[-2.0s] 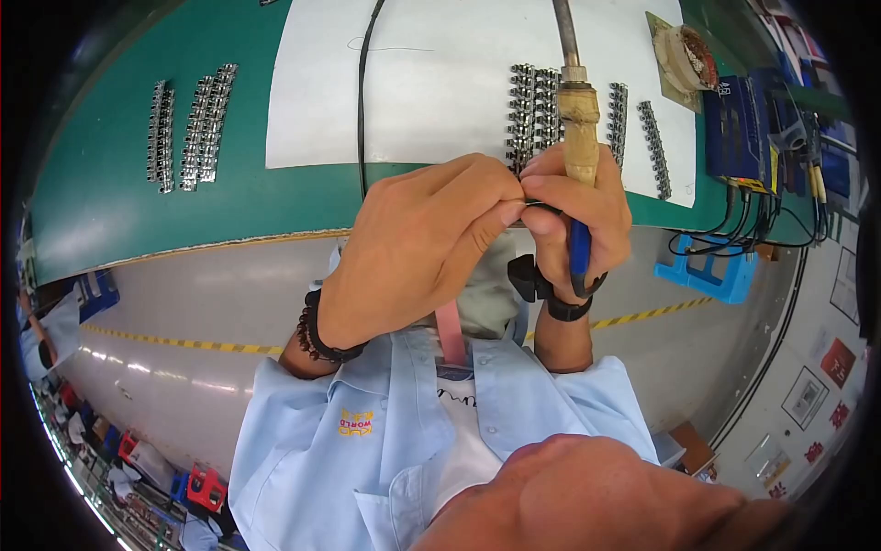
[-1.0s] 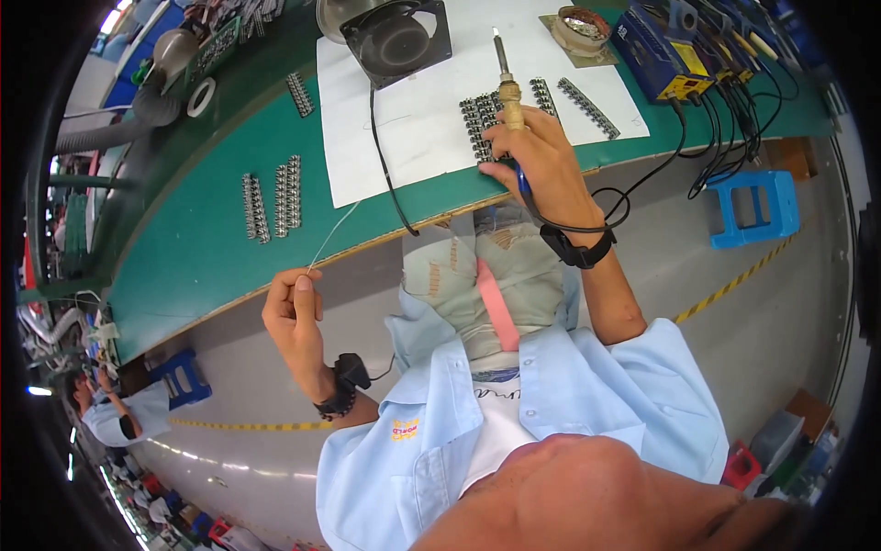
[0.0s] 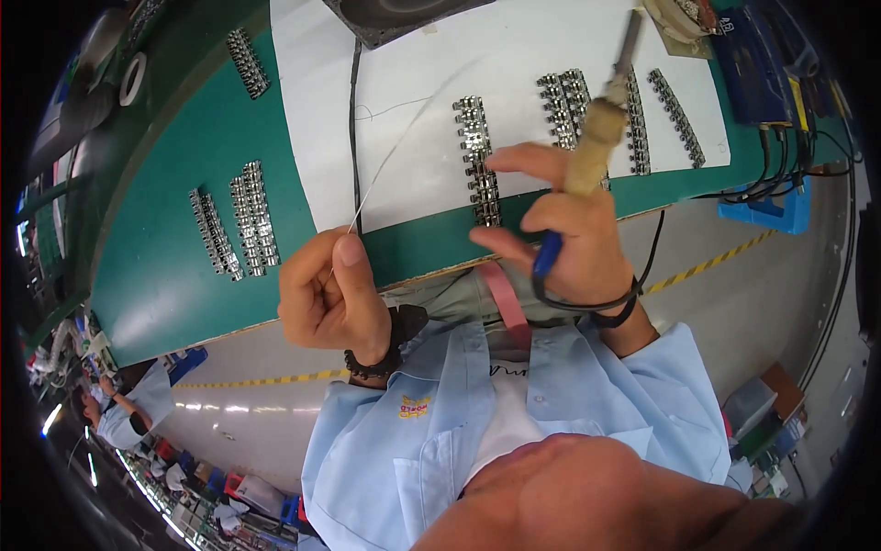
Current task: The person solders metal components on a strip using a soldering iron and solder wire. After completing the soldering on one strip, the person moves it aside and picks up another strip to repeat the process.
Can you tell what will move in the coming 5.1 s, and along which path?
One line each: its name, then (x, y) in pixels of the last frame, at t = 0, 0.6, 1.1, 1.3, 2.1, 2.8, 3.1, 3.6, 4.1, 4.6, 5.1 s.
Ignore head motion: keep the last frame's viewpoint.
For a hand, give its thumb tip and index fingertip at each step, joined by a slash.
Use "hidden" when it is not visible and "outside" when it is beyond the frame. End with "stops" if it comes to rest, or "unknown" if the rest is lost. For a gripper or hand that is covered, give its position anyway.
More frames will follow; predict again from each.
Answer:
soldering iron with taped blue handle: (602, 127) (596, 111) (575, 91) (572, 92) (559, 114) (601, 110) (587, 122) (553, 118) (542, 116) (587, 102) (556, 106)
thin silver solder wire: (390, 156) (459, 220) (462, 177) (458, 177) (396, 178) (435, 220) (435, 220) (437, 217) (435, 216) (428, 217) (427, 219)
strip of shiny metal components: (478, 158) (469, 144) (469, 144) (469, 144) (468, 147) (459, 145) stops
left hand: (343, 237)/(330, 248) (421, 271)/(405, 273) (412, 245)/(414, 236) (423, 245)/(420, 243) (385, 253)/(373, 266) (433, 262)/(420, 272) (433, 261)/(421, 274) (439, 260)/(422, 274) (432, 258)/(416, 272) (427, 258)/(410, 270) (427, 255)/(409, 269)
right hand: (498, 221)/(539, 213) (491, 221)/(538, 201) (484, 205)/(523, 189) (480, 205)/(516, 191) (467, 222)/(510, 207) (640, 182)/(657, 119) (631, 178)/(650, 125) (601, 154)/(615, 119) (594, 148)/(609, 112) (640, 138)/(648, 100) (613, 117)/(618, 98)

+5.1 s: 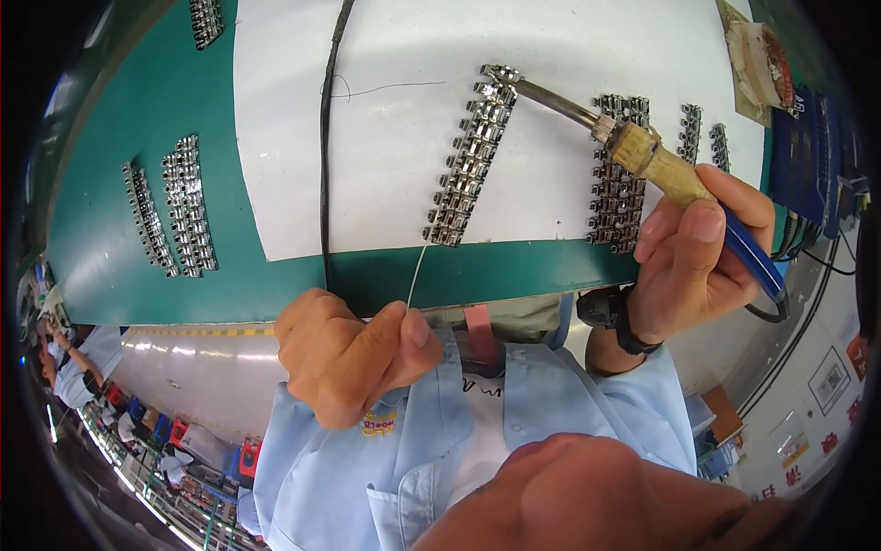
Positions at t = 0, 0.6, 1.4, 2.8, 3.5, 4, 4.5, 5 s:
soldering iron with taped blue handle: (636, 149) (635, 141) (639, 147) (628, 170) (644, 172) (626, 159) (647, 173) (626, 165)
right hand: (709, 206)/(711, 171) (704, 196)/(705, 159) (712, 210)/(713, 170) (672, 245)/(716, 205) (700, 251)/(728, 208) (688, 224)/(712, 188) (697, 237)/(717, 195) (696, 231)/(711, 189)

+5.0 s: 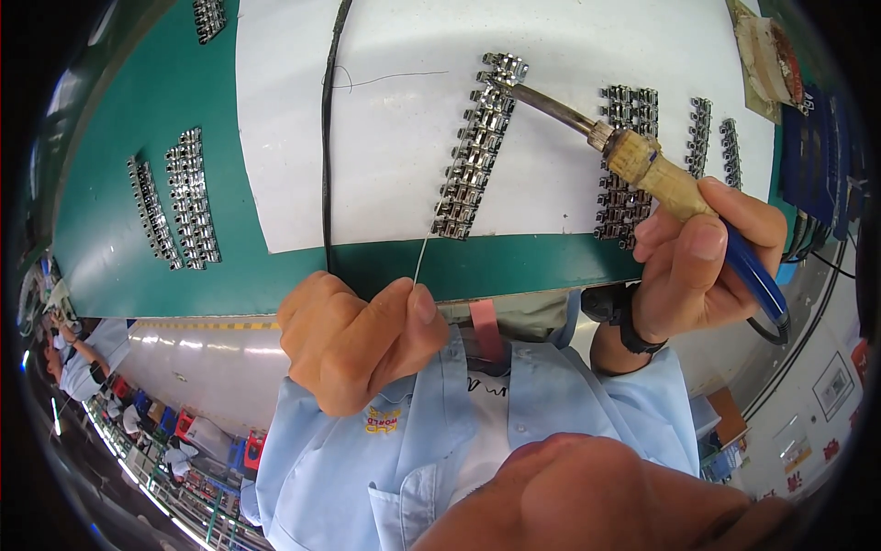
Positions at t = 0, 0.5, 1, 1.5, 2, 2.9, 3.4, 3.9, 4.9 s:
soldering iron with taped blue handle: (633, 158) (624, 151) (629, 191) (616, 174) (648, 190) (623, 175) (630, 202) (613, 191) (619, 188)
right hand: (705, 227)/(721, 185) (700, 220)/(711, 176) (679, 297)/(718, 219) (657, 270)/(698, 199) (702, 289)/(739, 227) (685, 246)/(717, 198) (680, 312)/(715, 228) (673, 286)/(701, 208) (683, 262)/(714, 207)

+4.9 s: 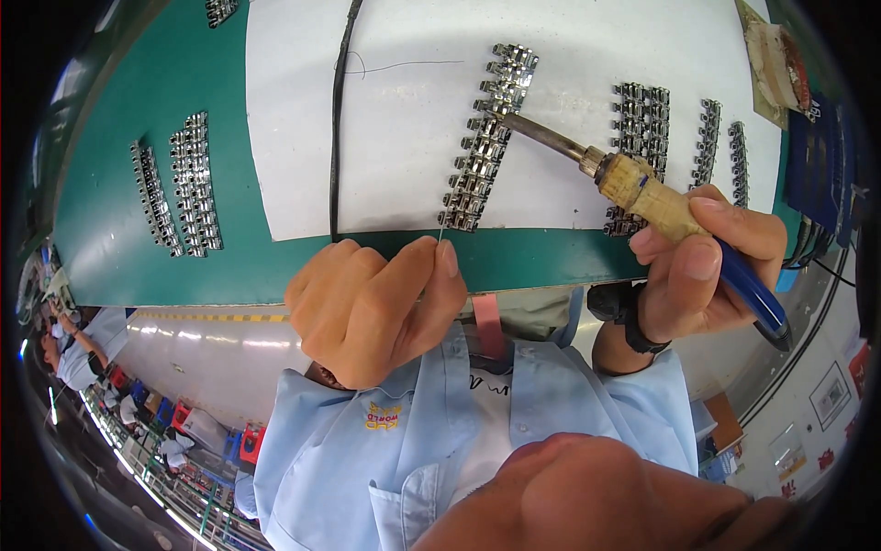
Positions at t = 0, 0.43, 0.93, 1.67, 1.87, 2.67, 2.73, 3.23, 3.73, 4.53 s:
soldering iron with taped blue handle: (625, 182) (644, 220) (614, 203) (630, 207) (623, 202) (653, 219) (651, 221) (616, 236) (607, 227) (613, 224)
right hand: (689, 257)/(719, 204) (685, 345)/(734, 248) (670, 311)/(705, 218) (711, 295)/(722, 222) (703, 295)/(713, 219) (698, 332)/(739, 246) (706, 334)/(732, 250) (662, 346)/(697, 269) (649, 338)/(689, 256) (671, 312)/(699, 245)

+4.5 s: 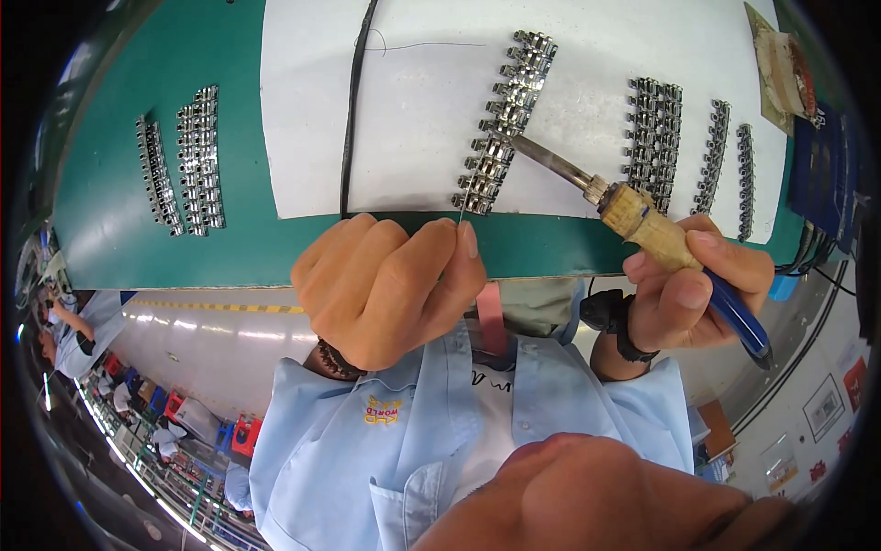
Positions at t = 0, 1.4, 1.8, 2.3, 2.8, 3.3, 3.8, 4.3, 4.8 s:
soldering iron with taped blue handle: (628, 212) (619, 225) (646, 232) (626, 224) (627, 227) (642, 235) (657, 226) (673, 182) (685, 186)
thin silver solder wire: (461, 214) (463, 207) (469, 211) (469, 209) (472, 202) (476, 216) (492, 207) (510, 161) (439, 156)
strip of shiny metal components: (505, 123) (505, 123) (505, 123) (505, 123) (505, 123) (505, 123) (513, 115) (543, 45) (546, 49)
left hand: (442, 222)/(440, 234) (447, 220)/(446, 226) (452, 221)/(448, 230) (452, 219)/(450, 227) (452, 206)/(447, 220) (456, 222)/(453, 234) (468, 221)/(464, 220) (478, 180)/(465, 184) (405, 159)/(383, 173)
right hand: (685, 300)/(710, 237) (664, 329)/(694, 249) (706, 327)/(723, 250) (687, 320)/(706, 243) (684, 322)/(703, 243) (689, 334)/(721, 255) (711, 329)/(740, 255) (720, 278)/(739, 221) (718, 297)/(752, 228)

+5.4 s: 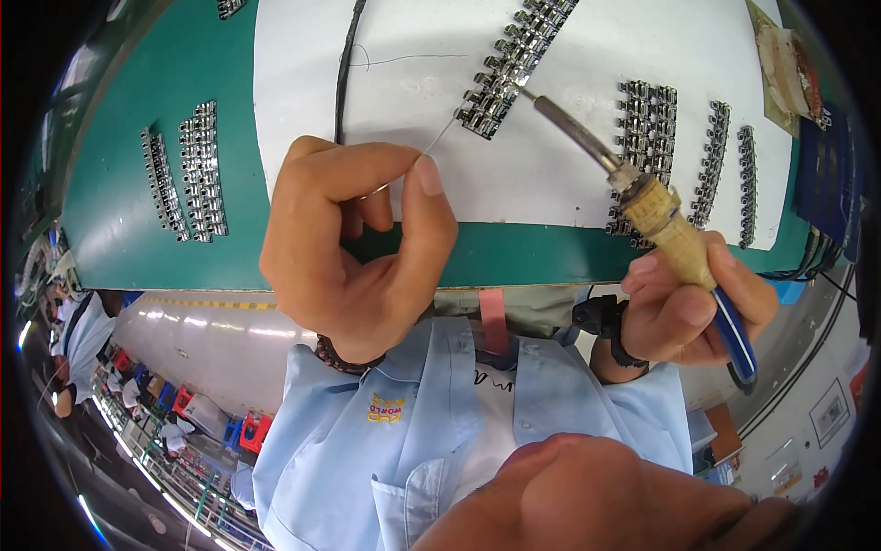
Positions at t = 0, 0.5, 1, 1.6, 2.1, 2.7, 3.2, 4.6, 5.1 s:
soldering iron with taped blue handle: (650, 208) (619, 185) (612, 174) (647, 192) (613, 169) (636, 202) (619, 207) (605, 188) (613, 196)
thin silver solder wire: (432, 145) (450, 140) (448, 134) (447, 134) (445, 134) (439, 137) (444, 136) stops
left hand: (421, 167)/(407, 169) (432, 165)/(427, 168) (439, 150)/(430, 154) unknown
right hand: (691, 327)/(726, 240) (668, 297)/(698, 211) (665, 286)/(693, 202) (712, 284)/(721, 211) (682, 267)/(698, 198) (696, 311)/(709, 229) (674, 315)/(701, 227) (658, 308)/(690, 223) (673, 307)/(698, 225)

